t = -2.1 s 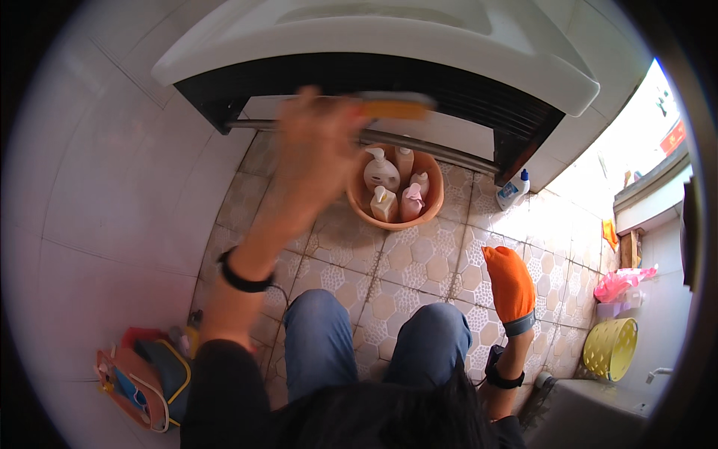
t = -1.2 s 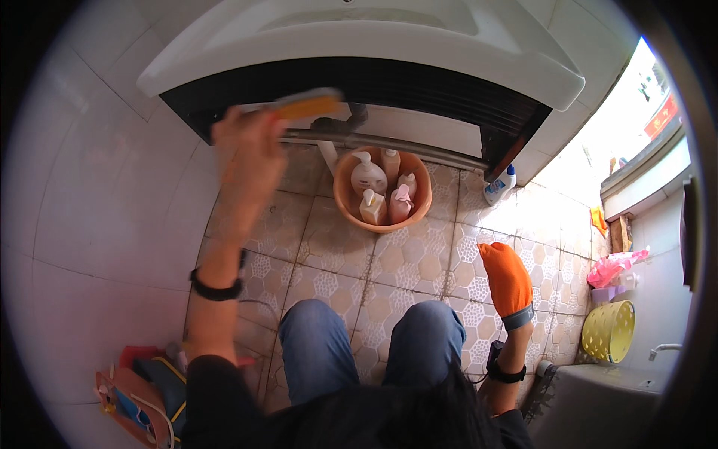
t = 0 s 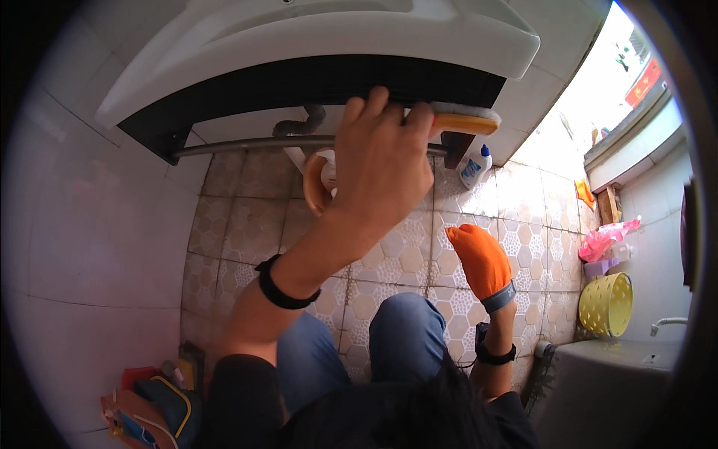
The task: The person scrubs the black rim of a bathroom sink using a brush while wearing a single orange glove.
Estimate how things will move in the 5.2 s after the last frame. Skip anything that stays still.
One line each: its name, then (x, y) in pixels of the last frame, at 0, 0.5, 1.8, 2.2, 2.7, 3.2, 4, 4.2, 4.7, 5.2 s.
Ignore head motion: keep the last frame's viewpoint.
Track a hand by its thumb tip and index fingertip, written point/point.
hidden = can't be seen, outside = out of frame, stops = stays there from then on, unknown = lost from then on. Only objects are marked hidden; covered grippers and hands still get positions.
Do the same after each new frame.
yellow scrub brush: (453, 119) (344, 110) (482, 121) (409, 93) (413, 102) (376, 110) (277, 101) (293, 99) (399, 112) (393, 110)
left hand: (415, 130)/(409, 123) (328, 128)/(314, 128) (391, 249)/(383, 248) (363, 245)/(357, 244) (355, 247)/(347, 244) (343, 237)/(335, 237) (317, 212)/(318, 208) (306, 208)/(309, 205) stops
right hand: (465, 252)/(454, 233) (465, 243)/(456, 224) (502, 144)/(495, 127) (441, 118)/(430, 104) (439, 114)/(419, 105) (394, 108)/(375, 105) (309, 109)/(292, 99) (323, 108)/(308, 97) (416, 118)/(406, 108) (407, 93)/(410, 94)

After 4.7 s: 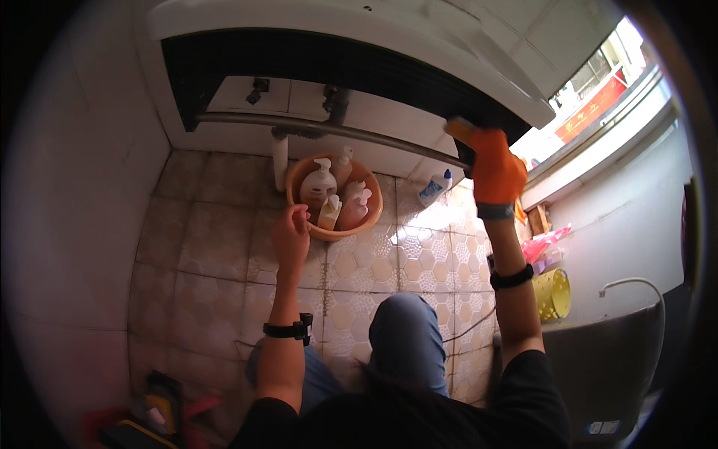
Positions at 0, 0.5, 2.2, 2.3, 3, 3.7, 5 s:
yellow scrub brush: (463, 131) (463, 129) (477, 135) (485, 138) (478, 138) (375, 98) (194, 73)
left hand: (305, 210)/(306, 208) (308, 213)/(310, 212) (326, 225)/(327, 227) (327, 226)/(327, 227) (329, 230)/(328, 231) (334, 226)/(333, 226) (323, 218)/(322, 219)
right hand: (473, 138)/(471, 130) (476, 121)/(478, 122) (496, 157)/(495, 136) (500, 157)/(499, 135) (499, 154)/(497, 140) (416, 117)/(402, 104) (248, 90)/(212, 68)

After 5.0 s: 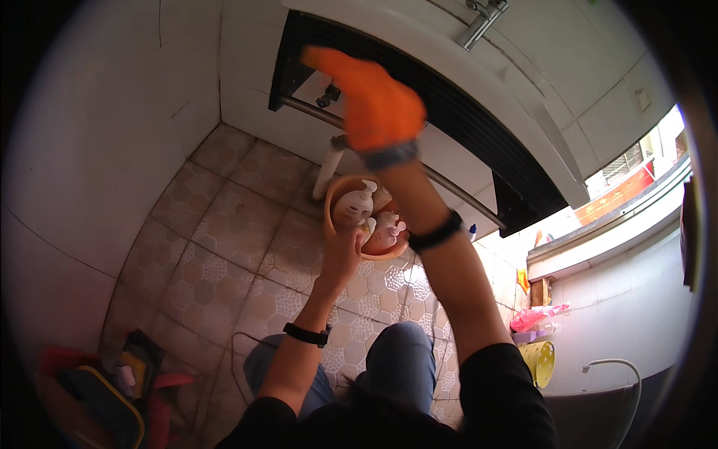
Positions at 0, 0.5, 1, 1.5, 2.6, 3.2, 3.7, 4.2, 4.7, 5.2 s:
yellow scrub brush: (312, 56) (448, 119) (379, 93) (302, 62) (269, 76) (296, 72) (268, 77) (291, 89) (344, 92) (508, 177)
left hand: (361, 237)/(359, 237) (362, 237)/(360, 238) (350, 240)/(348, 238) (355, 241)/(354, 241) (360, 240)/(357, 242) (362, 247)/(366, 239) (362, 248)/(359, 230) (371, 252)/(373, 233) (370, 252)/(368, 253) (358, 249)/(354, 252)
right hand: (354, 95)/(333, 60) (475, 155)/(465, 131) (413, 134)/(396, 105) (351, 94)/(322, 67) (304, 90)/(278, 69) (301, 87)/(287, 96) (279, 87)/(262, 102) (305, 98)/(289, 114) (372, 142)/(357, 103) (521, 211)/(515, 193)

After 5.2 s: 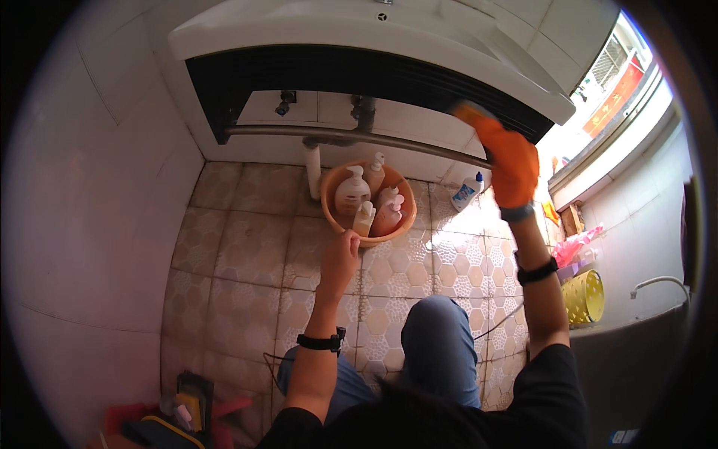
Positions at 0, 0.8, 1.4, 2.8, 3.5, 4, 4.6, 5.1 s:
yellow scrub brush: (473, 116) (404, 95) (381, 89) (322, 80) (407, 93) (385, 96) (478, 123) (470, 119)
left hand: (359, 238)/(357, 241) (359, 233)/(357, 235) (353, 233)/(352, 232) (352, 236)/(352, 238) (373, 235)/(371, 237) (369, 228)/(367, 230) (375, 234)/(371, 234) (358, 235)/(357, 235)
right hand: (503, 148)/(486, 130) (447, 131)/(422, 110) (435, 133)/(408, 113) (364, 114)/(340, 91) (448, 136)/(428, 115) (418, 133)/(395, 111) (499, 152)/(482, 133) (496, 147)/(476, 130)

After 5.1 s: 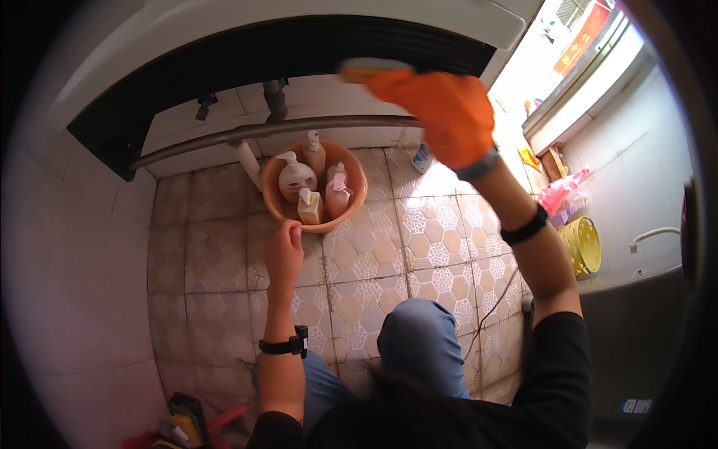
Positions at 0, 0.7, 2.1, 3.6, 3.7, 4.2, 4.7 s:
yellow scrub brush: (370, 71) (482, 119) (387, 80) (323, 82) (423, 86) (461, 116) (464, 96)
left hand: (299, 228)/(298, 228) (312, 225)/(310, 224) (315, 223)/(313, 224) (309, 227)/(307, 228) stops
right hand: (418, 97)/(380, 82) (508, 137)/(498, 119) (428, 80)/(414, 63) (364, 81)/(348, 64) (449, 85)/(438, 64) (488, 154)/(484, 119) (497, 124)/(486, 107)

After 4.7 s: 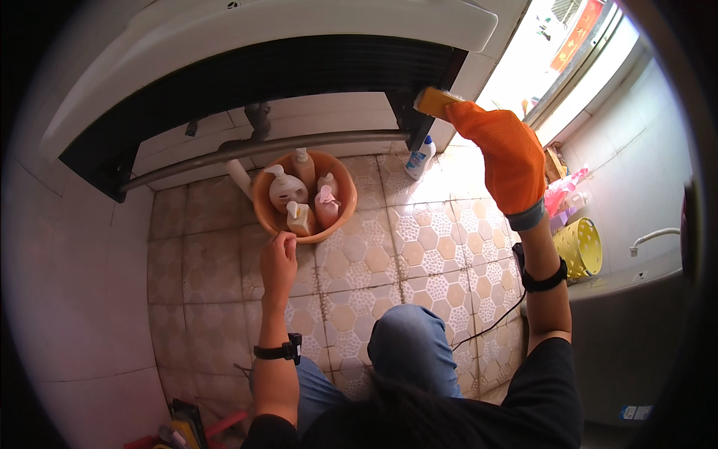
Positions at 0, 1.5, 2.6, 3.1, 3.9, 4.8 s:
yellow scrub brush: (439, 104) (333, 101) (223, 120) (319, 106) (378, 102) (391, 103)
left hand: (294, 240)/(292, 240) (193, 169)/(194, 156) (193, 160)/(199, 156) (196, 160)/(201, 157) (192, 160)/(199, 157) (188, 164)/(194, 159)
right hand: (477, 133)/(463, 115) (396, 121)/(354, 106) (285, 140)/(246, 112) (385, 134)/(344, 108) (424, 129)/(386, 105) (438, 129)/(405, 103)

